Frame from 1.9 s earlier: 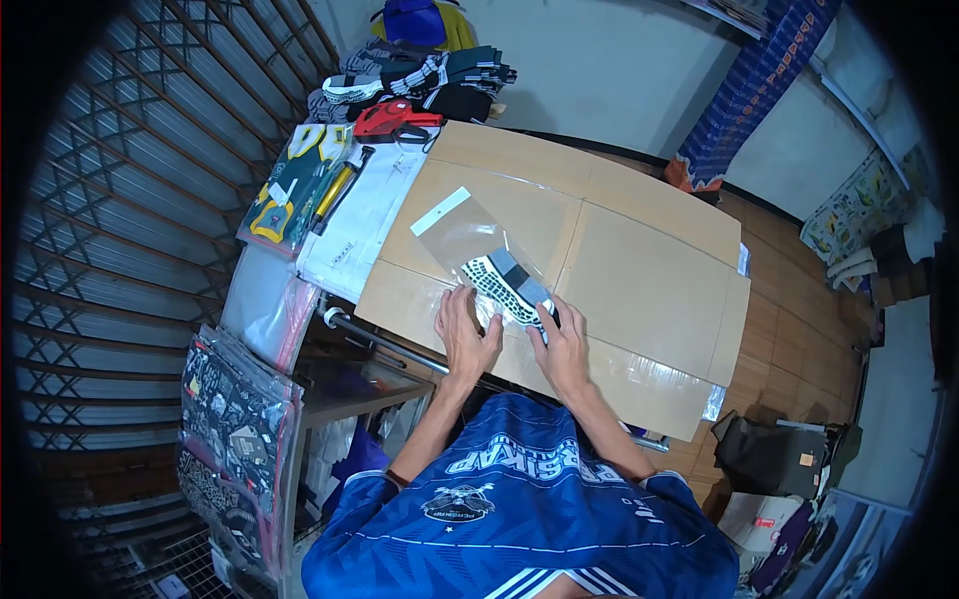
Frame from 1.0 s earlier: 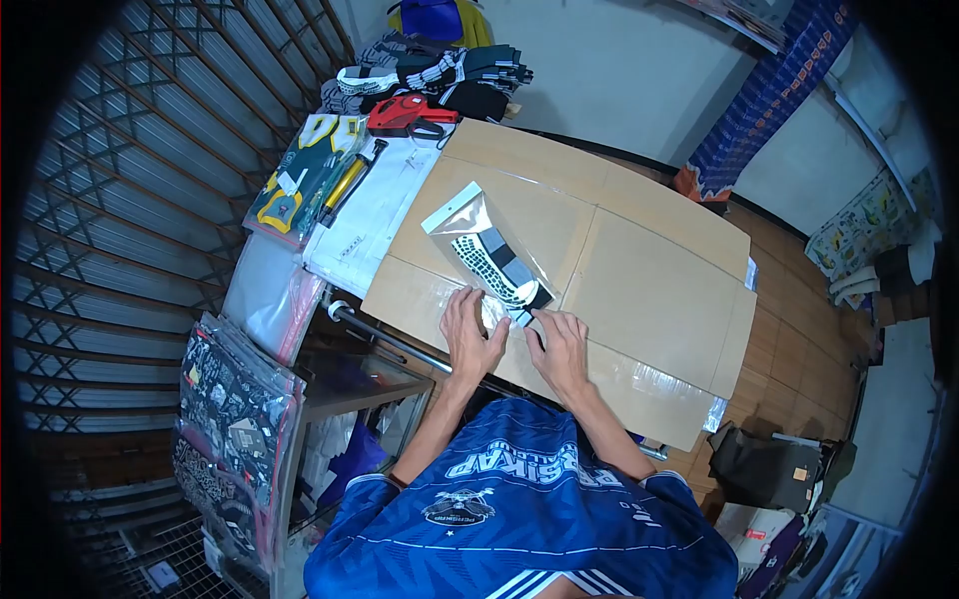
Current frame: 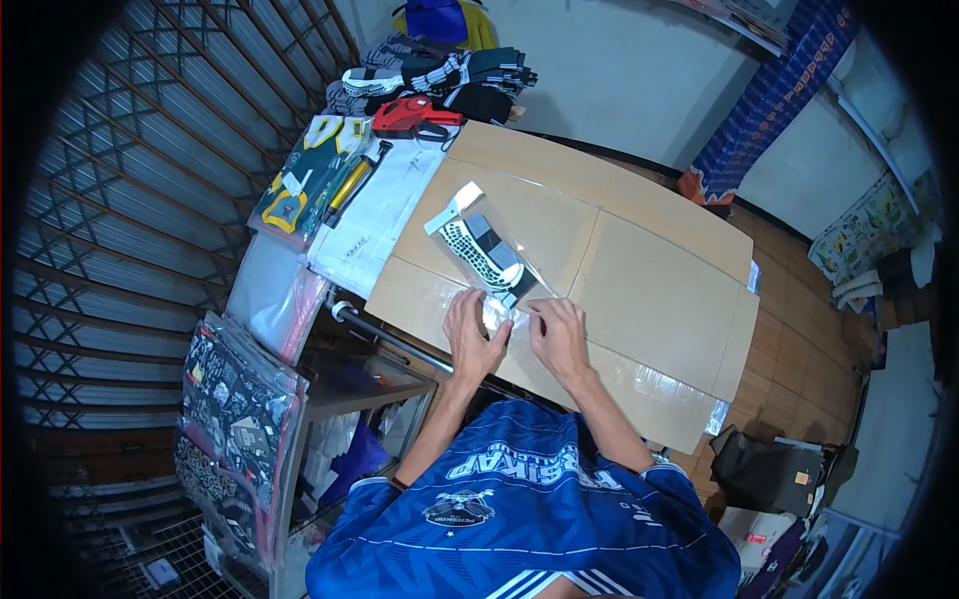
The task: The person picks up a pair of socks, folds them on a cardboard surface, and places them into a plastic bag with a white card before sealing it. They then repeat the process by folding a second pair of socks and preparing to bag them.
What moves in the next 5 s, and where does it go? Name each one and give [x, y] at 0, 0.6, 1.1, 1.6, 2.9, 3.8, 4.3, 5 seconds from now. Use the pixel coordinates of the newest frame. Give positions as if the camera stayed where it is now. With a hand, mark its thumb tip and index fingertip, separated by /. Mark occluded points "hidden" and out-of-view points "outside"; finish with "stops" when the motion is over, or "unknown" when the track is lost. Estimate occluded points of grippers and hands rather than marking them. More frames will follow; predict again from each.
folded black, white and grey grip socks: [489, 259] [489, 259] [493, 256] [494, 254] [503, 255] [509, 257] [510, 262] [530, 275]
clear plastic bag with white header card: [489, 253] [489, 253] [494, 249] [494, 248] [506, 251] [509, 251] [511, 254] [531, 269]
left hand: [509, 325]/[480, 291] [510, 314]/[474, 287] [501, 313]/[480, 285] [505, 311]/[478, 284] [483, 313]/[493, 313] [485, 309]/[488, 312] [488, 304]/[489, 315] [502, 318]/[513, 312]
right hand: [535, 319]/[532, 304] [538, 280]/[544, 279] [546, 281]/[548, 282] [548, 284]/[551, 276] [552, 296]/[546, 295] [549, 301]/[556, 300] [551, 296]/[557, 301] [571, 313]/[571, 312]

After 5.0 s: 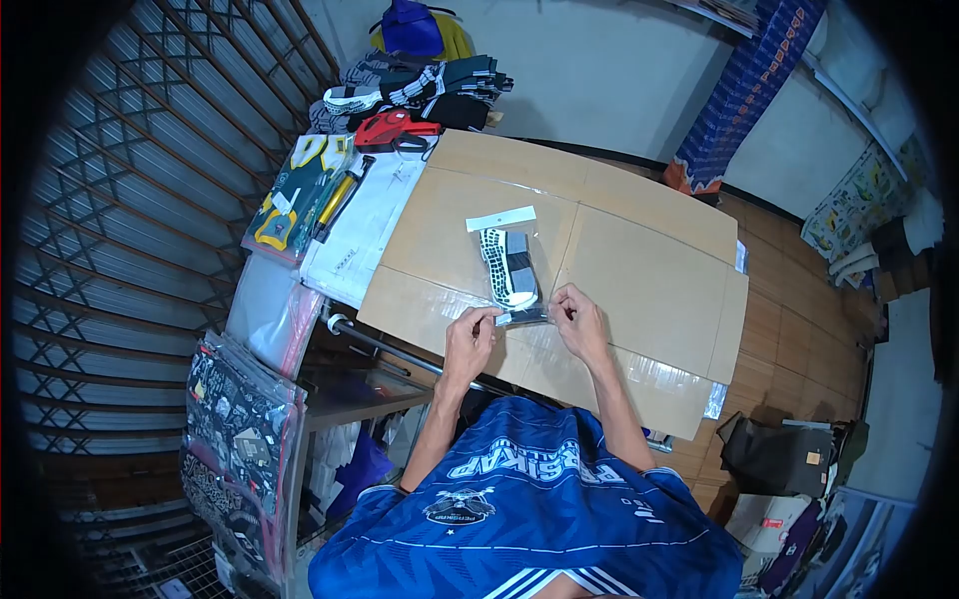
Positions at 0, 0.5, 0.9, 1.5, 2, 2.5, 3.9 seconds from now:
folded black, white and grey grip socks: [512, 273] [518, 274] [565, 320] [576, 315] [572, 312] hidden [571, 312]
clear plastic bag with white header card: [512, 267] [517, 268] [567, 324] [583, 334] [580, 332] hidden [580, 333]
left hand: [488, 317]/[499, 310] [510, 330]/[504, 310] [538, 298]/[525, 297] [539, 288]/[537, 288] [512, 288]/[511, 291] [501, 287]/[497, 288] [502, 288]/[496, 285]
right hand: [556, 306]/[555, 306] [551, 318]/[555, 308] [585, 275]/[593, 279] [549, 313]/[556, 283] [541, 316]/[542, 286] unknown

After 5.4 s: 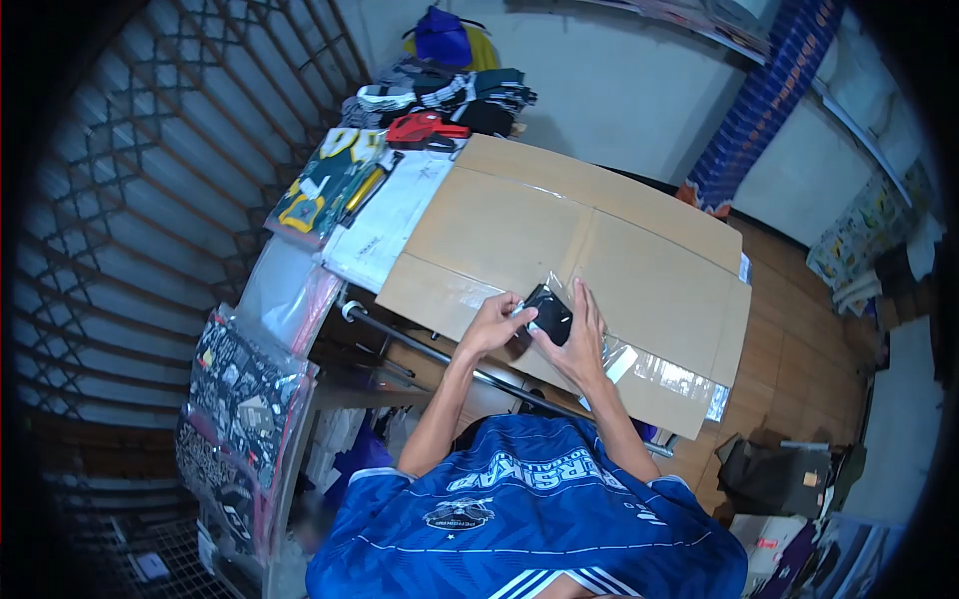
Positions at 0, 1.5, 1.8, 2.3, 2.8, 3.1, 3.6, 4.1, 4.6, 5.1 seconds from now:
folded black, white and grey grip socks: [551, 317] [314, 568] [261, 549] [217, 538] [213, 506] [216, 504] [215, 507] [213, 507] [215, 507] [210, 516]
clear plastic bag with white header card: [566, 329] [314, 578] [260, 561] [216, 547] [212, 512] [214, 511] [213, 513] [211, 514] [213, 513] [209, 521]
left hand: [534, 312]/[530, 312] outside outside/[271, 598] [213, 575]/[215, 571] [207, 539]/[207, 539] [207, 540]/[208, 540] [206, 540]/[207, 540] [205, 538]/[208, 540] [206, 539]/[209, 542] [208, 534]/[196, 527]
right hand: [537, 334]/[579, 280] [292, 564]/[292, 556] [240, 542]/[241, 542] [202, 530]/[205, 531] [204, 500]/[210, 497] [209, 495]/[211, 481] [208, 501]/[206, 481] [207, 503]/[206, 484] [212, 504]/[208, 483] [210, 531]/[198, 508]

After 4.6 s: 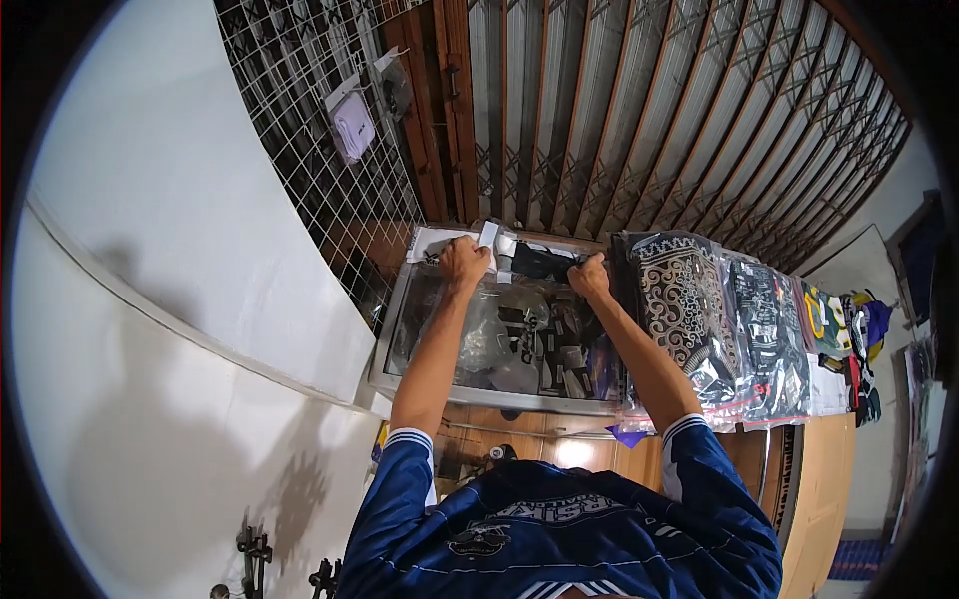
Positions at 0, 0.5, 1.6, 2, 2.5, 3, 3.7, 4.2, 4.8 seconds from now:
left hand: [483, 248]/[474, 251] [522, 265]/[515, 236] [506, 267]/[491, 241] [507, 268]/[491, 243] [557, 300]/[557, 290] [771, 508]/[774, 501] [832, 503]/[832, 501] [866, 441]/[867, 440] [870, 383]/[874, 373]
right hand: [569, 268]/[593, 260] [536, 272]/[558, 246] [538, 269]/[553, 241] [535, 279]/[554, 244] [680, 460]/[661, 435] [761, 505]/[763, 495] [801, 536]/[806, 539] [811, 523]/[814, 539] [814, 522]/[817, 536]

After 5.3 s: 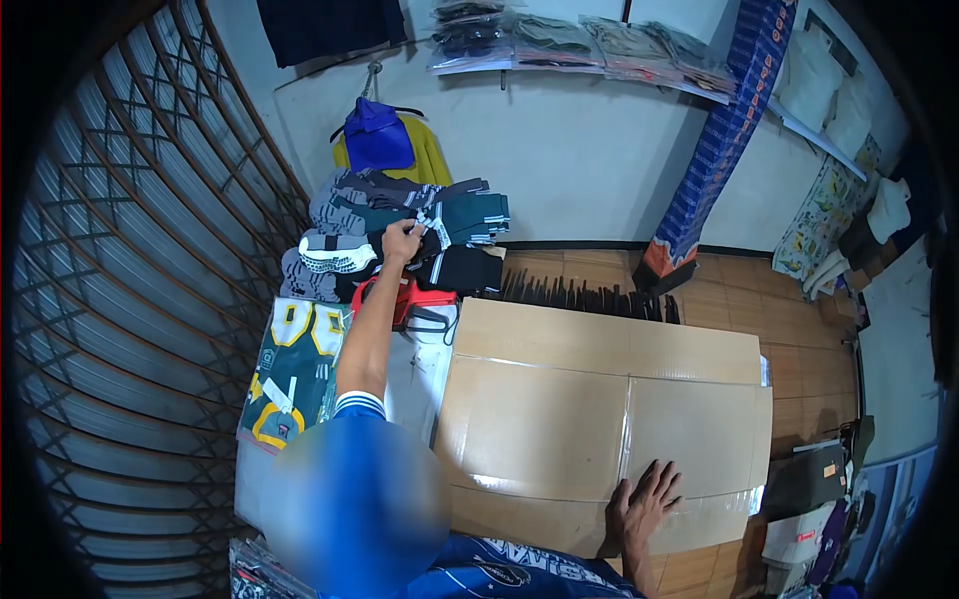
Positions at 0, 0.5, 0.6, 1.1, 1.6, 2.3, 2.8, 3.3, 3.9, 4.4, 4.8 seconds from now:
grip socks with black cuffs and pale blue stripes: [375, 247] [374, 246] [375, 246] [373, 245] [343, 241] [554, 449] [623, 474] [629, 469] stops
left hand: [419, 225]/[414, 224] [416, 236]/[413, 230] [418, 235]/[417, 228] [408, 229]/[403, 225] [354, 215]/[366, 220] [605, 471]/[603, 460] [564, 455]/[551, 439] [573, 471]/[564, 452] [569, 464]/[564, 454] [589, 477]/[576, 458] [627, 504]/[629, 492]
right hand: [627, 486]/[661, 462] [626, 486]/[661, 465] [627, 486]/[661, 465] [627, 486]/[661, 463] [628, 485]/[661, 463] [653, 496]/[679, 470] [686, 479]/[702, 462] [689, 457]/[701, 438] [695, 455]/[700, 444] stops

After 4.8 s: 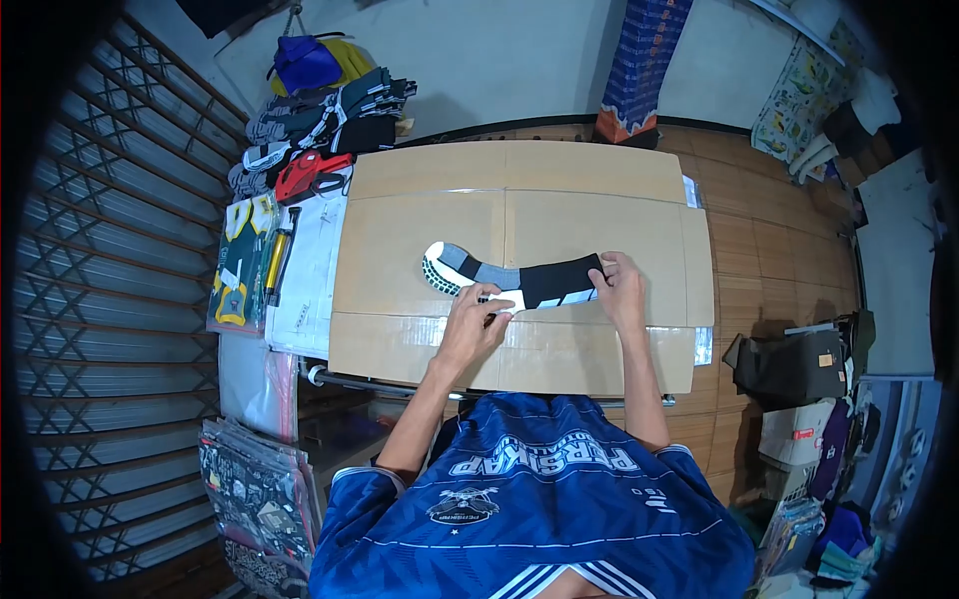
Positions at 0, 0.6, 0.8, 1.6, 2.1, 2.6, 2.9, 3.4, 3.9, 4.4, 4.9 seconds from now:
grip socks with black cuffs and pale blue stripes: [512, 288] [512, 289] [514, 289] [507, 287] [508, 286] [509, 287] [515, 285] [547, 286] stops
left hand: [507, 317]/[509, 304] [438, 280]/[417, 268] [439, 274]/[425, 272] [469, 256]/[451, 246] [472, 258]/[455, 247] [481, 259]/[464, 247] [494, 263]/[477, 249] [567, 287]/[553, 278] [580, 303]/[569, 285] [568, 308]/[567, 283] [579, 333]/[571, 280]
right hand: [595, 271]/[605, 255] [570, 287]/[577, 263] [545, 289]/[551, 268] [505, 310]/[512, 279] [505, 307]/[511, 277] [503, 310]/[513, 277] [505, 310]/[516, 280] [602, 290]/[609, 279] [596, 291]/[603, 283] stops

